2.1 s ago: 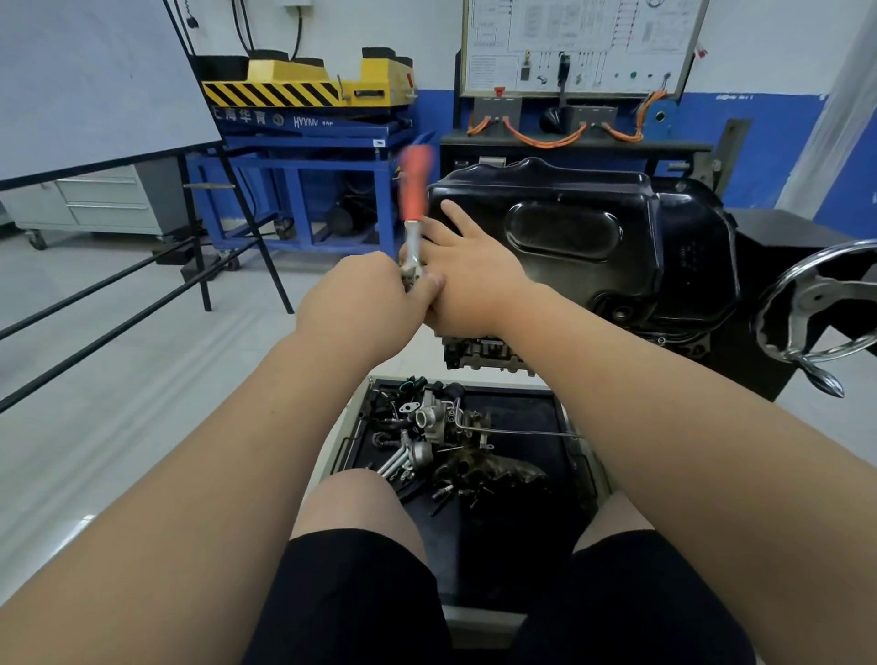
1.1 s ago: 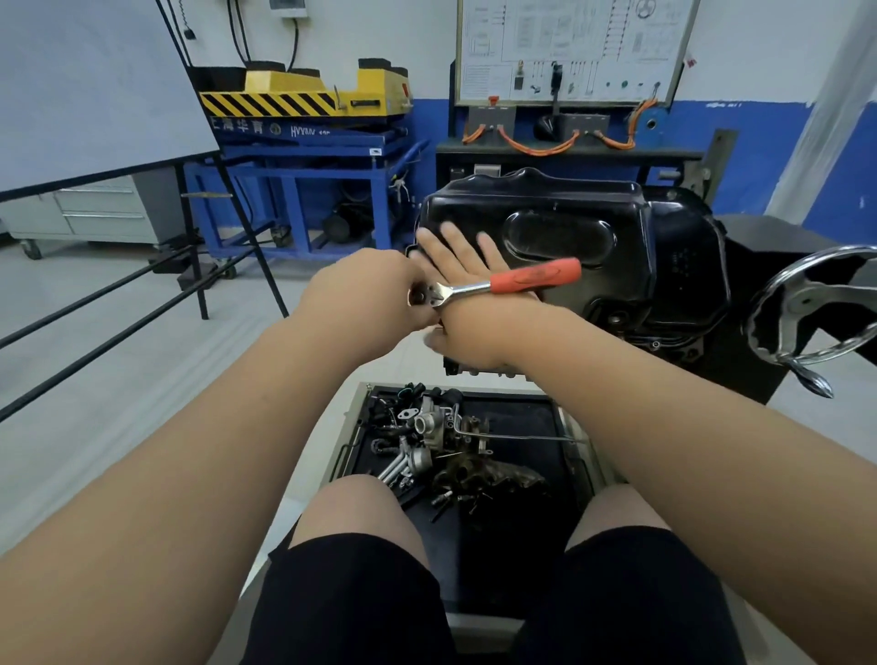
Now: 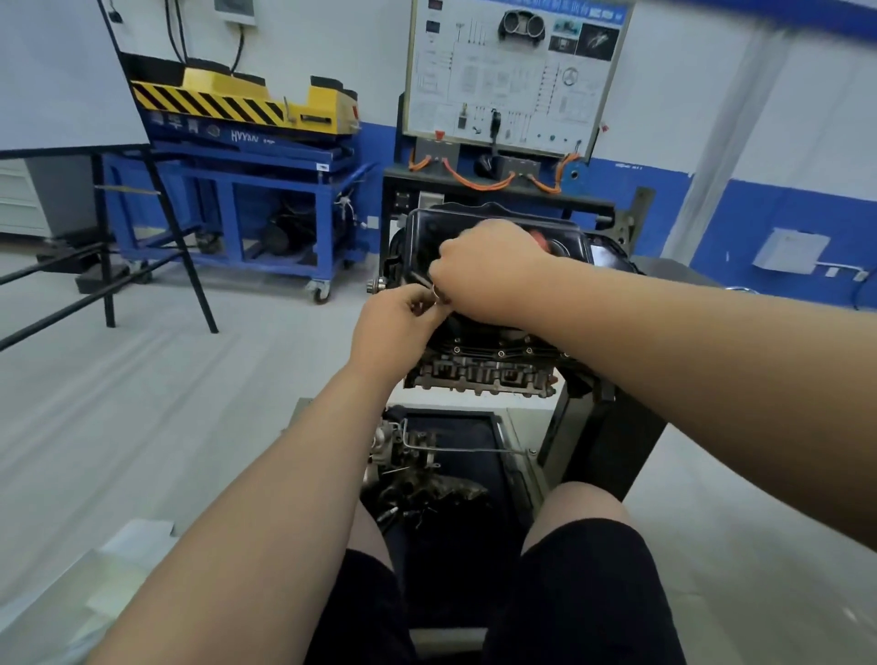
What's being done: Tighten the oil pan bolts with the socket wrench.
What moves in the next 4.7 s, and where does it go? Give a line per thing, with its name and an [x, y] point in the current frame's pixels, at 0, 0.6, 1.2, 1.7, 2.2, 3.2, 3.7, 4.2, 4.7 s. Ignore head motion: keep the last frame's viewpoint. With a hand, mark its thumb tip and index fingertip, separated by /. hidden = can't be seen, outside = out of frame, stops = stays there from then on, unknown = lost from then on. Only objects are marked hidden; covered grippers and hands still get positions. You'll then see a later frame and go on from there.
red-handled ratchet socket wrench: [441, 289] [477, 255] [477, 259] [462, 349] [497, 312] [492, 329] [487, 333] [485, 324] [490, 332]
left hand: [447, 305]/[443, 319] [436, 302]/[432, 328] [436, 306]/[437, 332] [419, 318]/[424, 337] [442, 295]/[446, 313] [433, 306]/[427, 319] stops
right hand: [447, 284]/[457, 286] [445, 284]/[457, 279] [447, 290]/[457, 292] [434, 312]/[441, 303] [438, 273]/[464, 267] [443, 295]/[455, 283] [443, 298]/[451, 283] [442, 281]/[458, 278] [442, 290]/[455, 284]

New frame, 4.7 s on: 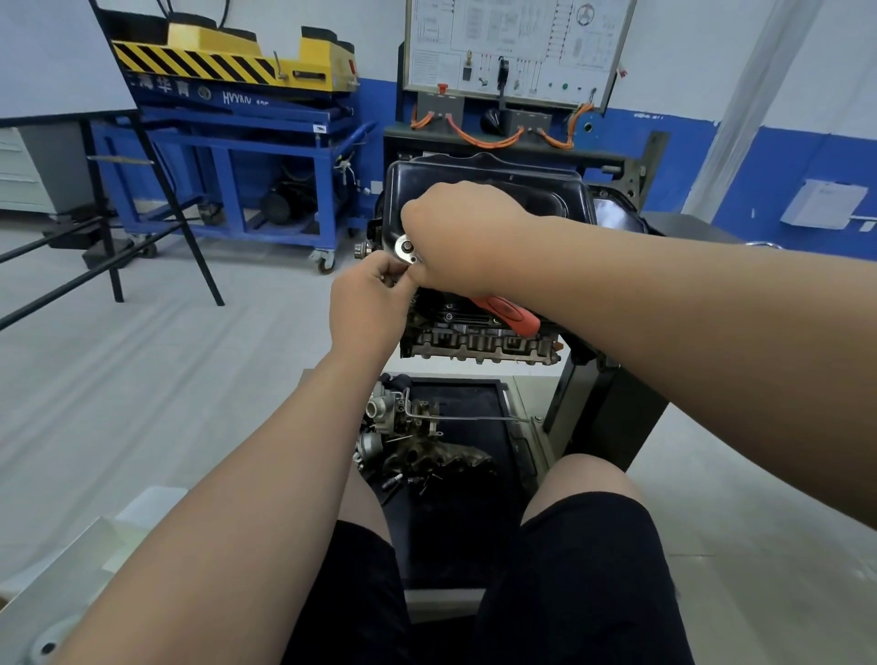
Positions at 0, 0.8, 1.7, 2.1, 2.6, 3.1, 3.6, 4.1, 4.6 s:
red-handled ratchet socket wrench: [476, 296] [451, 308] [467, 298] [422, 330] [468, 220] [459, 230] [410, 328] [392, 266] [396, 282]
left hand: [413, 271]/[409, 286] [407, 277]/[403, 292] [407, 270]/[403, 287] [389, 290]/[400, 299] [415, 274]/[411, 295] [401, 283]/[401, 302] [388, 289]/[402, 294] [386, 295]/[392, 300] [388, 301]/[398, 308]
right hand: [420, 252]/[433, 243] [417, 250]/[438, 254] [417, 252]/[434, 249] [418, 256]/[435, 260] [432, 248]/[440, 249] [415, 250]/[417, 249] [406, 251]/[435, 259] [415, 256]/[417, 266] [429, 251]/[416, 271]

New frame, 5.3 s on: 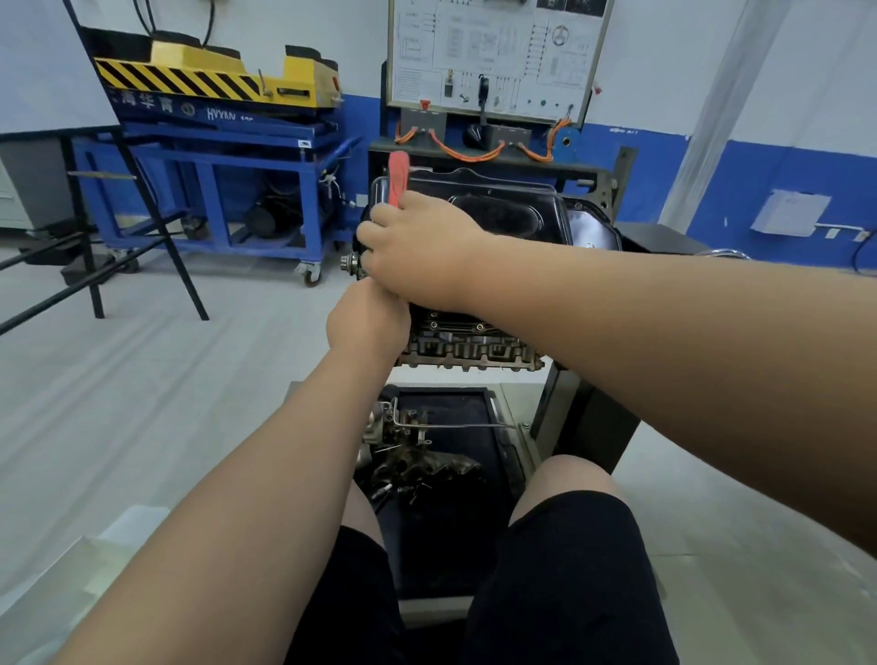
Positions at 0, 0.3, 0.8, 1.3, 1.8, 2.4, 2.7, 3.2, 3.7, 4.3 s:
red-handled ratchet socket wrench: [395, 203] [426, 340] [454, 321] [437, 234] [436, 214] [449, 322] [444, 224] [447, 329] [455, 263] [384, 289]
left hand: [381, 293]/[388, 308] [380, 311]/[387, 325] [390, 298]/[395, 304] [390, 290]/[390, 298] [395, 295]/[400, 304] [401, 295]/[401, 301] [401, 302]/[407, 307] [401, 290]/[380, 310] stops
right hand: [391, 255]/[385, 257] [379, 272]/[413, 279] [392, 265]/[414, 270] [395, 264]/[387, 250] [408, 261]/[395, 255] [412, 267]/[427, 274] [411, 246]/[409, 247] [389, 269]/[410, 287] [403, 259]/[416, 273] [406, 273]/[416, 287]

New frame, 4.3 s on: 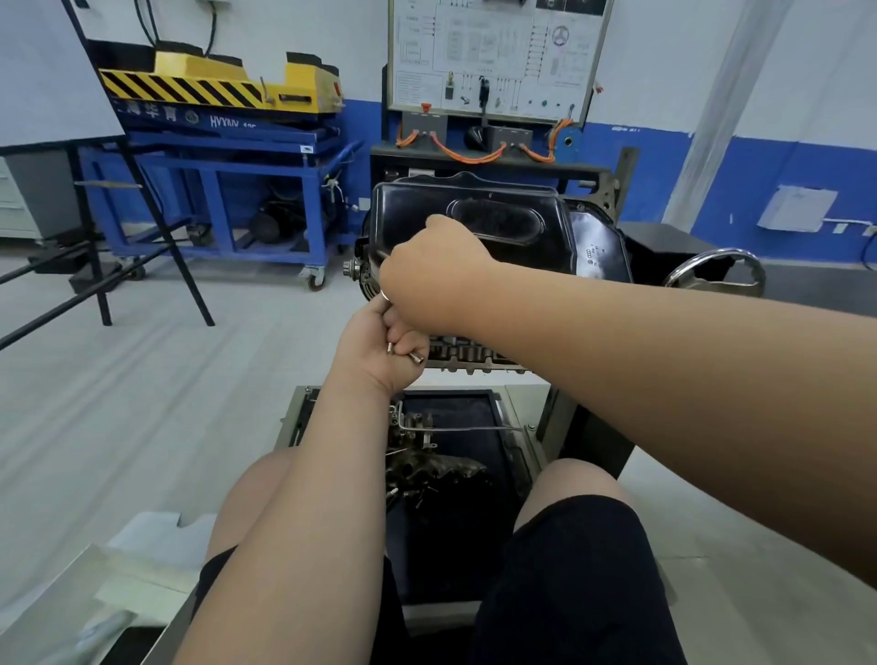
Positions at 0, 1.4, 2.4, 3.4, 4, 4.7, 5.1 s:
red-handled ratchet socket wrench: [386, 296] [538, 145] [593, 100] [592, 115] [569, 120] [551, 126] [553, 136]
handful of small metal bolts: [406, 354] [505, 230] hidden hidden hidden hidden hidden
left hand: [402, 298]/[385, 317] [502, 239]/[530, 234] [522, 174]/[519, 189] [515, 196]/[517, 197] [508, 196]/[520, 197] [545, 125]/[544, 125] [553, 131]/[550, 123]
right hand: [408, 280]/[418, 294] [544, 114]/[546, 124] [607, 74]/[609, 84] [601, 94]/[604, 100] [567, 102]/[574, 103] [545, 106]/[553, 108] [558, 118]/[551, 112]

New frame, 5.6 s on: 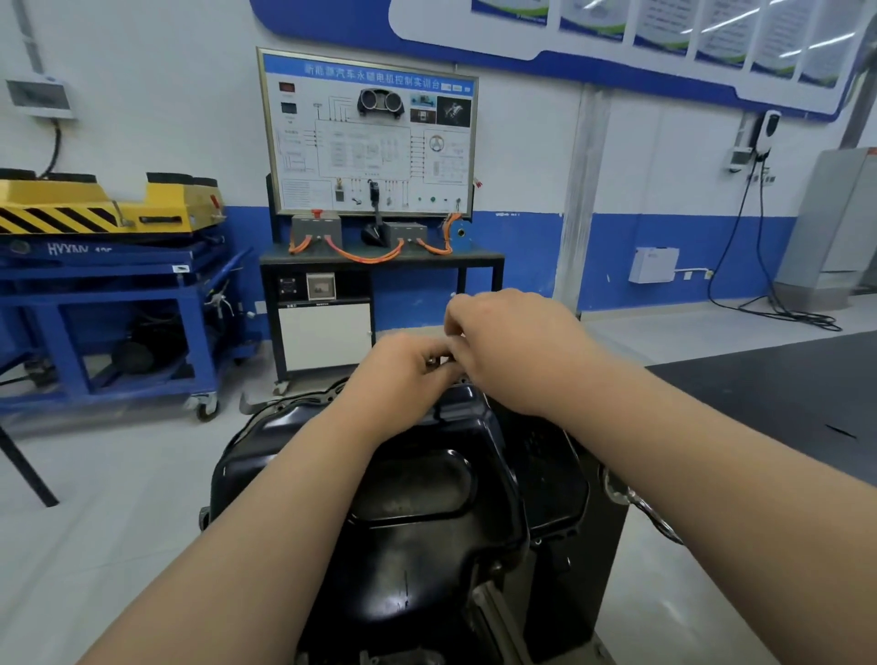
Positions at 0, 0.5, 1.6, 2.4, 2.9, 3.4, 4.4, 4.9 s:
red-handled ratchet socket wrench: [449, 359] [473, 330] [507, 385] [464, 263] [481, 270] [465, 265] [443, 329] [480, 403]
left hand: [461, 363]/[476, 381] [467, 345]/[447, 359] [458, 341]/[433, 343] [456, 351]/[449, 363] [458, 339]/[451, 357] [452, 345]/[443, 357] [444, 355]/[425, 369] [445, 350]/[436, 368]
right hand: [452, 332]/[455, 327] [479, 317]/[504, 323] [445, 314]/[502, 320] [470, 316]/[467, 314] [456, 306]/[459, 301] [461, 308]/[469, 308] [443, 327]/[447, 313] [439, 317]/[492, 327]

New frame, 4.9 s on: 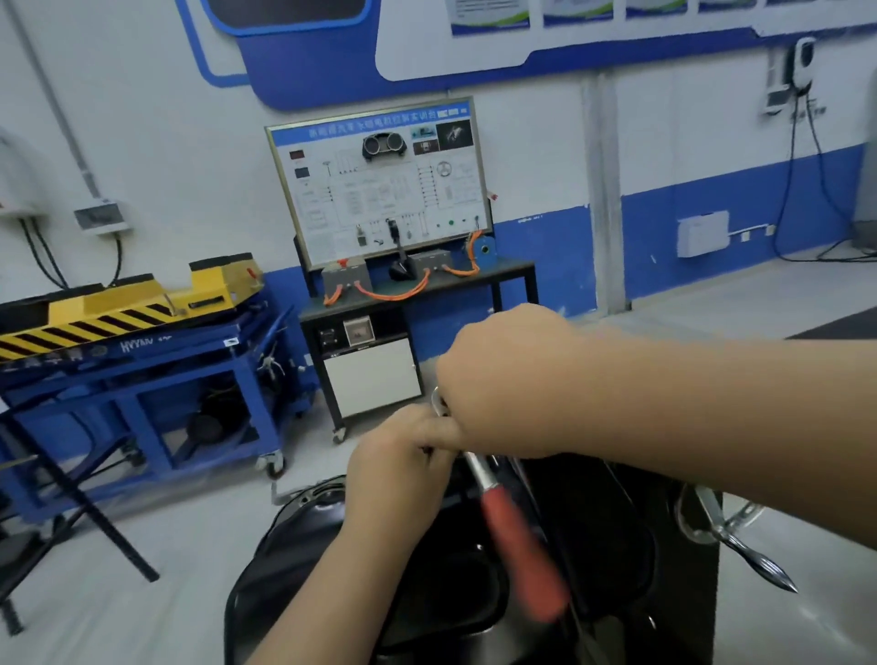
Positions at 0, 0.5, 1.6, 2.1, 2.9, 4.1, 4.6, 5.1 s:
red-handled ratchet socket wrench: [492, 491] [450, 413] [445, 409] [538, 439] [448, 403] [461, 346] [440, 336] [452, 344]
left hand: [445, 432]/[444, 446] [466, 424]/[454, 439] [454, 426]/[441, 443] [451, 415]/[452, 452] [457, 418]/[446, 440] [458, 411]/[440, 444] [458, 412]/[448, 429] [458, 414]/[446, 434]
right hand: [427, 403]/[485, 407] [451, 419]/[474, 397] [441, 413]/[474, 398] [424, 416]/[494, 398] [444, 409]/[486, 394] [455, 384]/[457, 390] [457, 369]/[451, 373] [461, 381]/[461, 386]

